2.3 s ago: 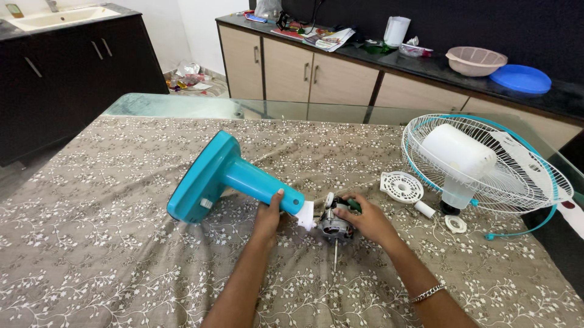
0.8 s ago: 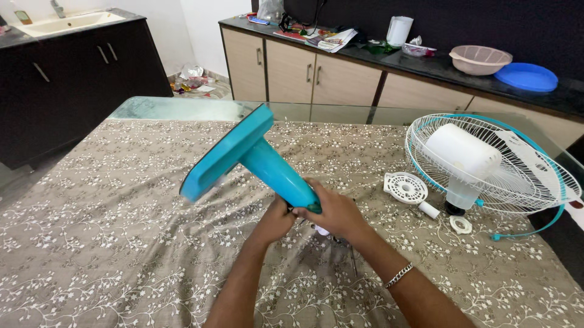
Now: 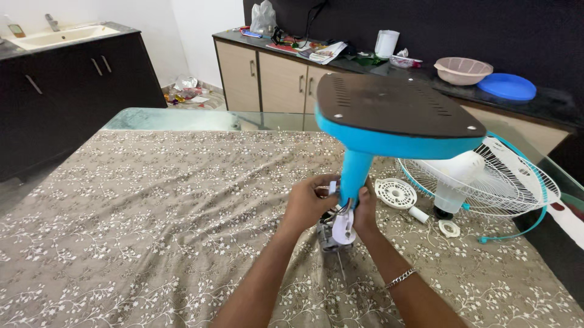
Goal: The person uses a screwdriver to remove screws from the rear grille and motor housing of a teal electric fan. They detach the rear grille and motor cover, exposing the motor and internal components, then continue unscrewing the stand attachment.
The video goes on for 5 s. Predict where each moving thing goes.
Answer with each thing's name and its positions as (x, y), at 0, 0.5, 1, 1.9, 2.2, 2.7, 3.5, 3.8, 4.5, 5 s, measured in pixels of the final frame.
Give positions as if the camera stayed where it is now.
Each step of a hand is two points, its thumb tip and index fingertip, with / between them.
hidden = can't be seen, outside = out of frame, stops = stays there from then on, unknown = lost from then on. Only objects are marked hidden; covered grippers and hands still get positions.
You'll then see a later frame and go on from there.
teal fan stand with base: (374, 132) (389, 135) (386, 128) (358, 129) (351, 130) (347, 128) (347, 128) (345, 129) (341, 132) (347, 131)
small white plastic pin: (330, 188) (333, 190) (336, 188) (328, 194) (326, 194) stops
left hand: (336, 197)/(337, 179) (337, 207)/(339, 175) (336, 195)/(329, 180) (330, 207)/(331, 184) (329, 204)/(326, 186) (327, 210)/(328, 195) (322, 205)/(326, 193) (327, 200)/(322, 192) (326, 195)/(322, 207) (327, 206)/(322, 190)
right hand: (363, 191)/(355, 173) (364, 190)/(350, 179) (371, 183)/(350, 181) (353, 186)/(345, 179) (350, 186)/(342, 178) (347, 185)/(341, 174) (347, 185)/(342, 172) stops

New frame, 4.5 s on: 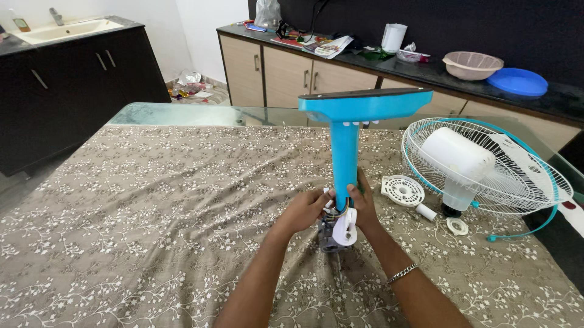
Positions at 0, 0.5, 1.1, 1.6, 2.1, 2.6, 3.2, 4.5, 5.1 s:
teal fan stand with base: (348, 129) (354, 128) (358, 124) (360, 124) (354, 124) (361, 123) (341, 129) (240, 190) (240, 190)
white plastic neck bracket: (345, 228) (348, 227) (350, 227) (351, 227) (348, 227) (351, 226) (345, 229) (324, 233) (324, 233)
green-handled screwdriver: hidden hidden hidden hidden hidden hidden hidden (356, 180) (408, 195)
small white plastic pin: (327, 193) (329, 195) (330, 199) (331, 197) (305, 233) (280, 269) hidden (330, 184) hidden
left hand: (332, 193)/(327, 205) (333, 204)/(328, 188) (333, 207)/(336, 192) (328, 205)/(331, 184) (335, 196)/(328, 198) (326, 200)/(324, 193) (276, 272)/(286, 254) (327, 190)/(324, 176) (332, 201)/(326, 187)
right hand: (350, 186)/(346, 168) (353, 184)/(349, 167) (357, 182)/(352, 167) (357, 183)/(354, 168) (354, 182)/(353, 165) (358, 182)/(353, 170) (346, 186)/(345, 166) (341, 175)/(332, 181) (389, 195)/(389, 193)

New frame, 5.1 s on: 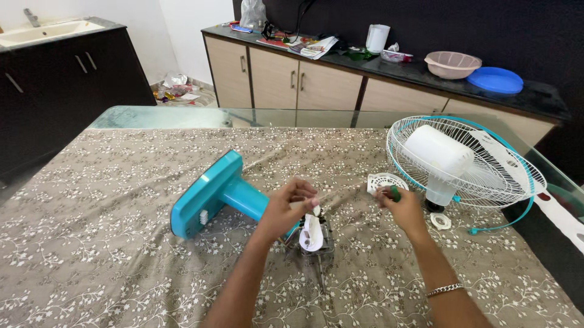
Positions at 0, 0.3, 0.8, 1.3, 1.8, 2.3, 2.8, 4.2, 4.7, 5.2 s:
metal fan motor: (320, 246) (320, 246) (320, 246) (320, 246) (331, 223) (333, 230) (329, 231) (315, 216) (315, 217) (309, 219)
white plastic neck bracket: (311, 233) (312, 230) (313, 231) (305, 226) (292, 216) (298, 226) (292, 231) (293, 205) (305, 221) (304, 210)
green-handled screwdriver: (393, 193) (405, 202) (395, 209) (388, 204) (367, 207) (346, 211) (343, 211) hidden (348, 206) (344, 215)
left hand: (318, 201)/(313, 187) (319, 249)/(316, 220) (321, 227)/(318, 222) (307, 219)/(309, 213) (292, 209)/(293, 201) (283, 211)/(261, 210) (275, 198)/(265, 197) (305, 216)/(294, 201) (309, 232)/(313, 212) (311, 238)/(297, 196)
right hand: (375, 193)/(375, 191) (392, 207)/(398, 207) (392, 215)/(394, 205) (373, 207)/(378, 199) (347, 206)/(329, 213) (337, 211)/(328, 217) (333, 215)/(337, 200) (333, 211)/(324, 192) (329, 222)/(337, 192) (329, 227)/(332, 203)

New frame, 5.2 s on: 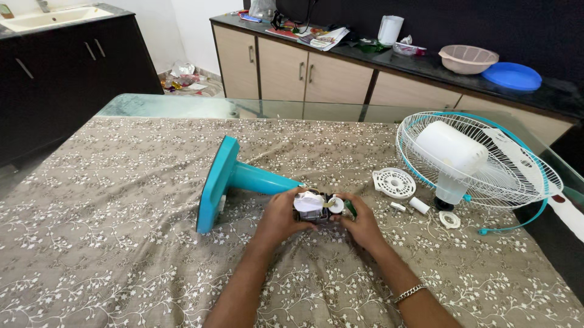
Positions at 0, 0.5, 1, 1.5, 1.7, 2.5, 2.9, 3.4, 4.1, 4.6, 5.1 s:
white plastic neck bracket: (308, 201) (309, 209) (311, 212) stops
green-handled screwdriver: (349, 208) (374, 203) (354, 208) (350, 207) (346, 205) (341, 204) (340, 205) (342, 208) (340, 208) (340, 209) (346, 208)
left hand: (315, 229)/(302, 186) (314, 221)/(305, 201) (311, 223)/(307, 202) stops
right hand: (333, 219)/(338, 195) (373, 197)/(365, 200) (348, 210)/(353, 204) (343, 210)/(350, 202) (338, 210)/(346, 198) (342, 214)/(342, 203) (343, 213)/(343, 202) (341, 218)/(344, 213) (343, 219)/(343, 215) (337, 217)/(341, 212) (343, 211)/(345, 203)

